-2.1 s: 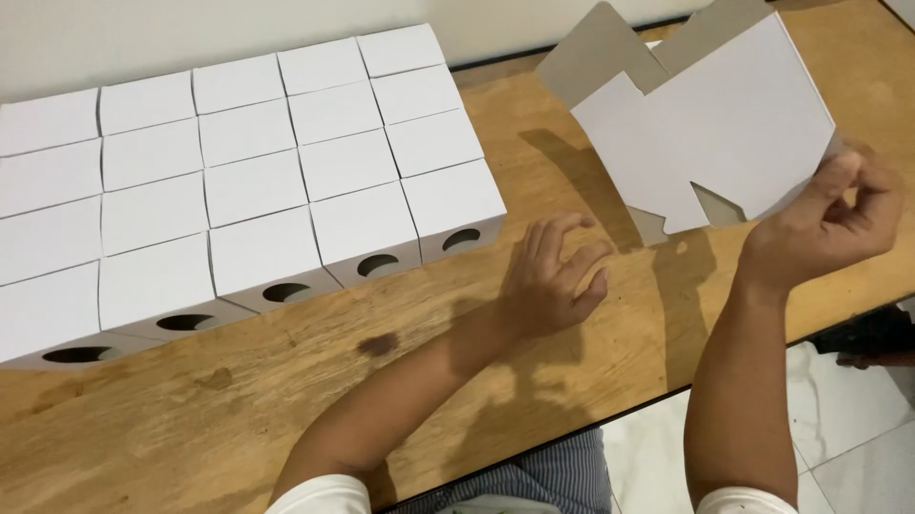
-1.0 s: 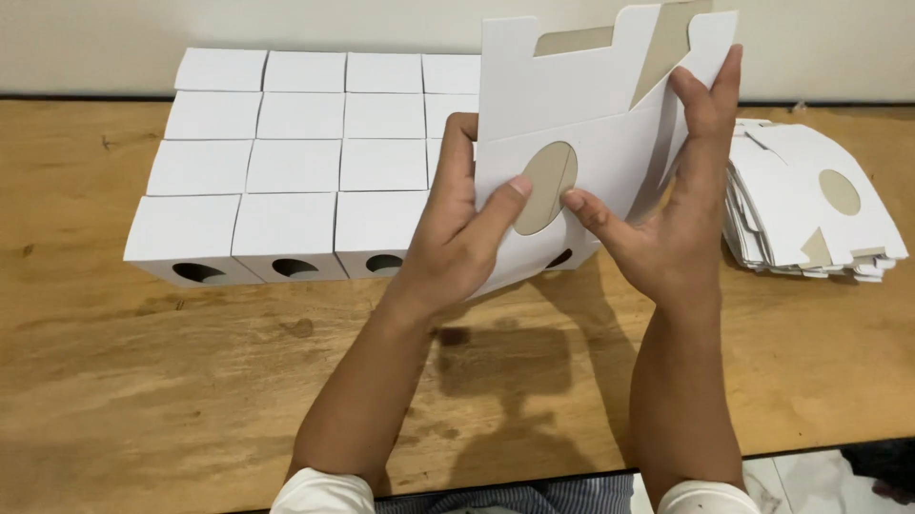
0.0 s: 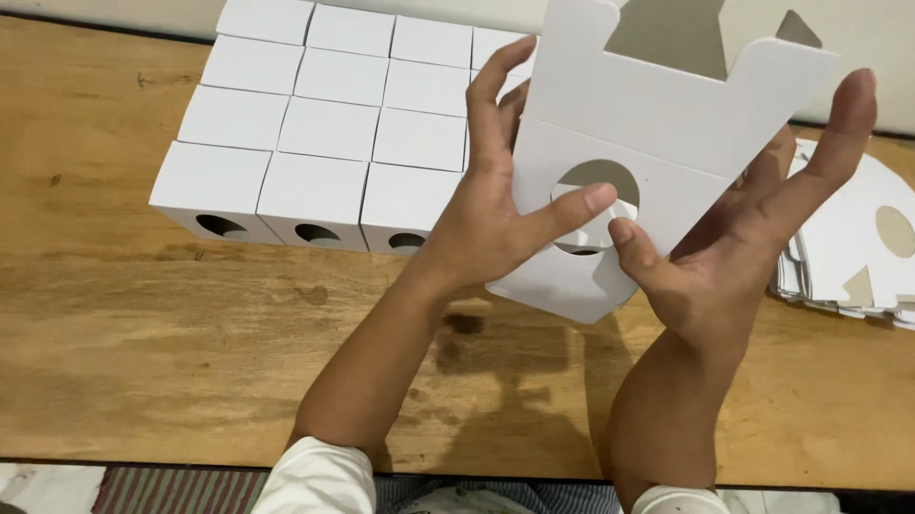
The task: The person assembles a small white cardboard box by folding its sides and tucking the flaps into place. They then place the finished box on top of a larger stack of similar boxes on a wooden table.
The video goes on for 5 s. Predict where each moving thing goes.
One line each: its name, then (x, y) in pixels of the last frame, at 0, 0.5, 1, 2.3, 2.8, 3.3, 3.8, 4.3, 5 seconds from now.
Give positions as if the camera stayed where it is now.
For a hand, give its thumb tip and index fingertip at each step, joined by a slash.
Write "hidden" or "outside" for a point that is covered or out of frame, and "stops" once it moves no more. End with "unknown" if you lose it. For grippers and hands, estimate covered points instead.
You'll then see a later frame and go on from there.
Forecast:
white cardboard box with oval window: (622, 164) (623, 176) (613, 165) (617, 252) (607, 258) stops
left hand: (608, 193)/(525, 42) (565, 146)/(493, 46) (560, 141)/(459, 56) (579, 188)/(570, 197) (582, 186)/(572, 204) (593, 184)/(581, 201) (596, 190)/(587, 204) (606, 194)/(589, 204) (604, 194)/(598, 214)
right hand: (613, 213)/(870, 93) (634, 226)/(784, 101) (668, 182)/(686, 155) (699, 212)/(687, 201) (677, 189)/(737, 199) (667, 196)/(739, 186) (657, 192)/(722, 193) (647, 197)/(705, 208) (648, 198)/(669, 195)

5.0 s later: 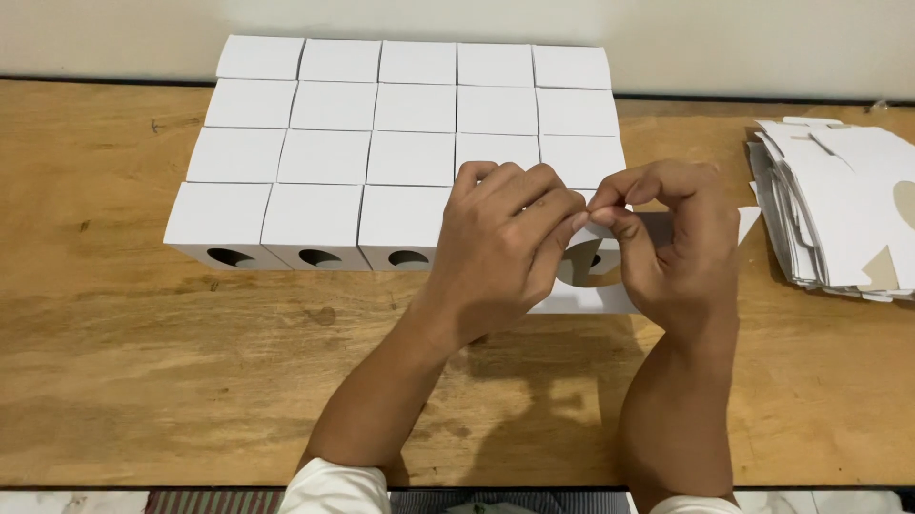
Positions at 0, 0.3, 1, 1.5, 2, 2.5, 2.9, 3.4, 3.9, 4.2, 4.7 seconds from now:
white cardboard box with oval window: (586, 260) (579, 254) (567, 249) (574, 255) (649, 129) (585, 198) (568, 269) (556, 258) (544, 252) (548, 255) (540, 263)
left hand: (573, 204)/(572, 223) (570, 202)/(569, 217) (541, 187)/(534, 200) (548, 196)/(545, 207) (526, 175)/(435, 79) (510, 186)/(519, 167) (528, 243)/(549, 235) (542, 206)/(537, 217) (541, 206)/(537, 213) (549, 216)/(542, 223) (545, 216)/(528, 230)
right hand: (624, 202)/(640, 199) (601, 186)/(650, 208) (632, 188)/(633, 197) (622, 198)/(620, 204) (772, 134)/(779, 138) (833, 148)/(853, 150) (626, 222)/(631, 214) (623, 203)/(653, 180) (609, 197)/(672, 154) (609, 203)/(662, 183) (580, 207)/(629, 203)

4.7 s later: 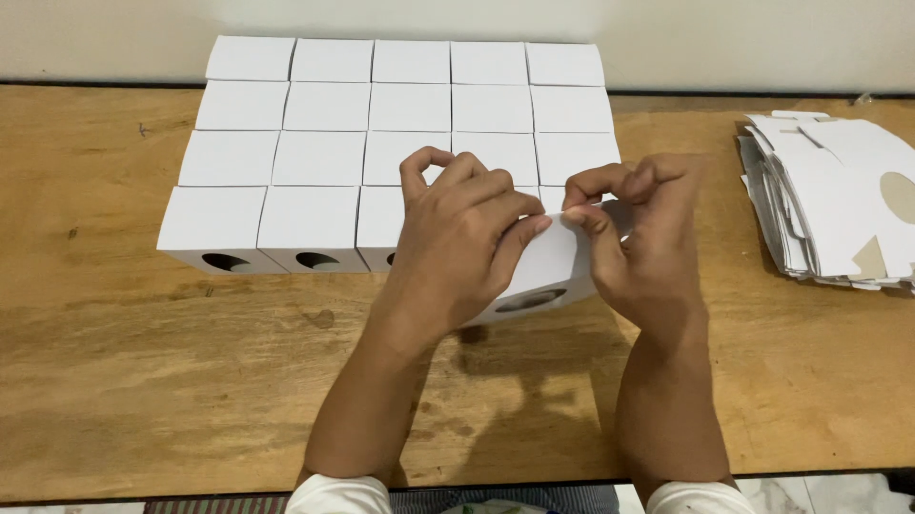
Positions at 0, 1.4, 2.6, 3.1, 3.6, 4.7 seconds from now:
white cardboard box with oval window: (543, 261) (554, 247) (600, 148) (606, 141) (599, 146) (602, 157)
left hand: (548, 214)/(530, 228) (550, 215)/(528, 188) (544, 229)/(461, 58) (555, 331)/(571, 142) (495, 281)/(560, 165) (616, 295)/(596, 192)
right hand: (581, 204)/(631, 199) (602, 197)/(596, 210) (659, 213)/(720, 67) (679, 252)/(702, 72) (619, 271)/(669, 124) (670, 201)/(661, 148)

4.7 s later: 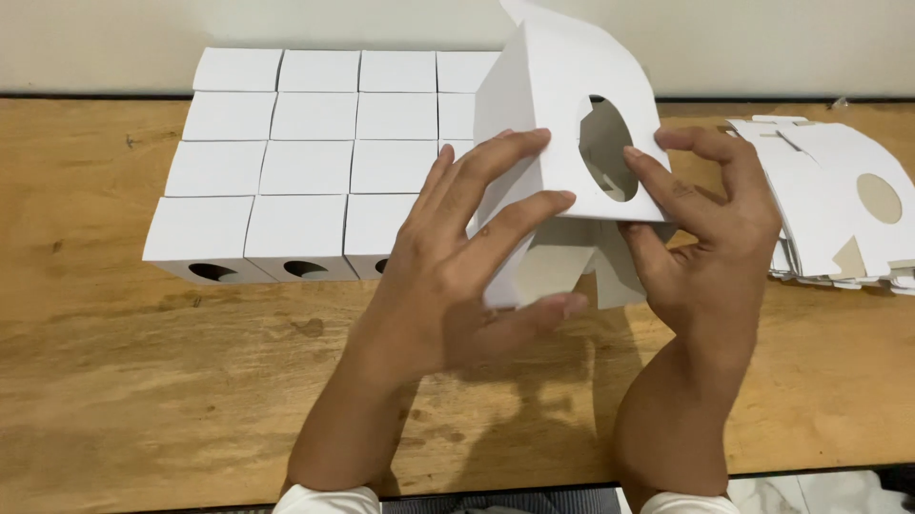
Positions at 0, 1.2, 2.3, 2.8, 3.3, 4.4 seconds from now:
white cardboard box with oval window: (575, 164) (563, 234) (557, 250) (539, 162) (597, 160) (624, 143)
left hand: (589, 299)/(567, 198) (507, 254)/(516, 265) (549, 255)/(548, 268) (469, 171)/(440, 179) (564, 234)/(520, 201) (617, 261)/(571, 240)
right hand: (644, 205)/(632, 154) (618, 246)/(620, 242) (602, 259)/(595, 270) (631, 414)/(732, 212) (630, 257)/(673, 144) (661, 206)/(729, 175)

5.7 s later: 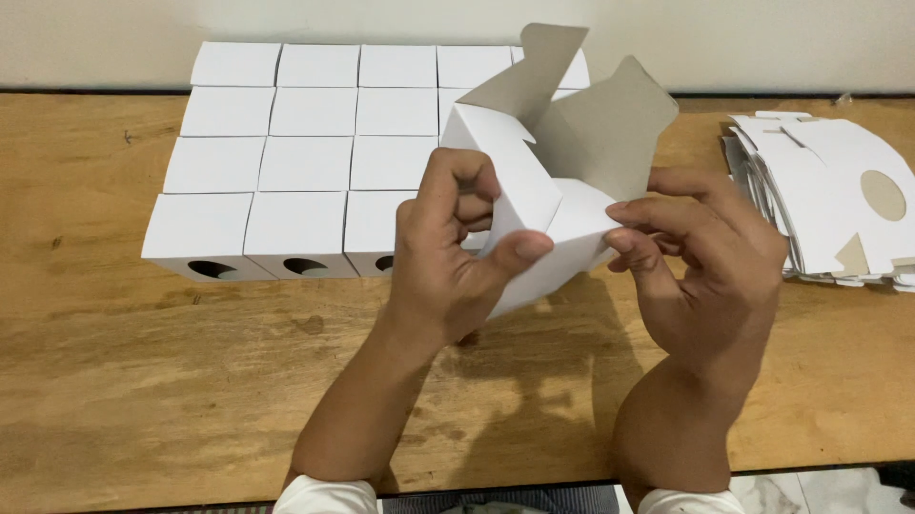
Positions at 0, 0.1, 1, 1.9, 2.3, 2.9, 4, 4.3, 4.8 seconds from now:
white cardboard box with oval window: (550, 200) (554, 212) (593, 186) (594, 163) (593, 164) (570, 171) (548, 165) (558, 167) (576, 170)
left hand: (542, 241)/(491, 196) (582, 305)/(501, 203) (553, 226)/(576, 195) (591, 246)/(600, 226) (593, 254)/(592, 224) (591, 250)/(572, 203) (579, 250)/(567, 208) (589, 269)/(573, 220) (590, 278)/(573, 245)
right hand: (619, 224)/(622, 209) (630, 231)/(631, 214) (672, 193)/(658, 200) (662, 190)/(630, 215) (674, 198)/(626, 222) (619, 219)/(614, 225) (683, 164)/(659, 185) (708, 167)/(674, 187) (667, 221)/(683, 157)

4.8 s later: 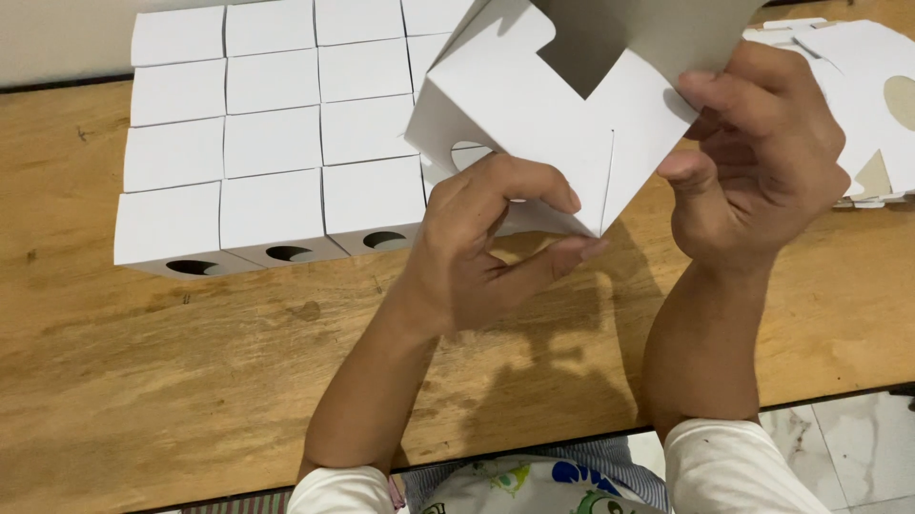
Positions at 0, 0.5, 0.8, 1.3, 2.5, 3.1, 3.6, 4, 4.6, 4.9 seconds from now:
white cardboard box with oval window: (565, 114) (614, 107) (605, 137) (609, 148) (533, 111) (550, 115) (552, 120) (530, 114) (536, 113) (541, 111)
left hand: (590, 239)/(568, 204) (579, 262)/(564, 169) (541, 262)/(474, 67) (582, 273)/(539, 101) (536, 197)/(423, 21) (566, 253)/(438, 40) (570, 272)/(423, 44) (537, 229)/(424, 12) (544, 226)/(428, 21) (549, 232)/(436, 20)
right hand: (675, 163)/(691, 84) (753, 125)/(757, 28) (719, 114)/(716, 47) (788, 44)/outside (577, 192)/(576, 179) (603, 147)/(553, 182) (600, 171)/(596, 155) (638, 199)/(630, 166) (644, 154)/(633, 182) (633, 185)/(625, 195)

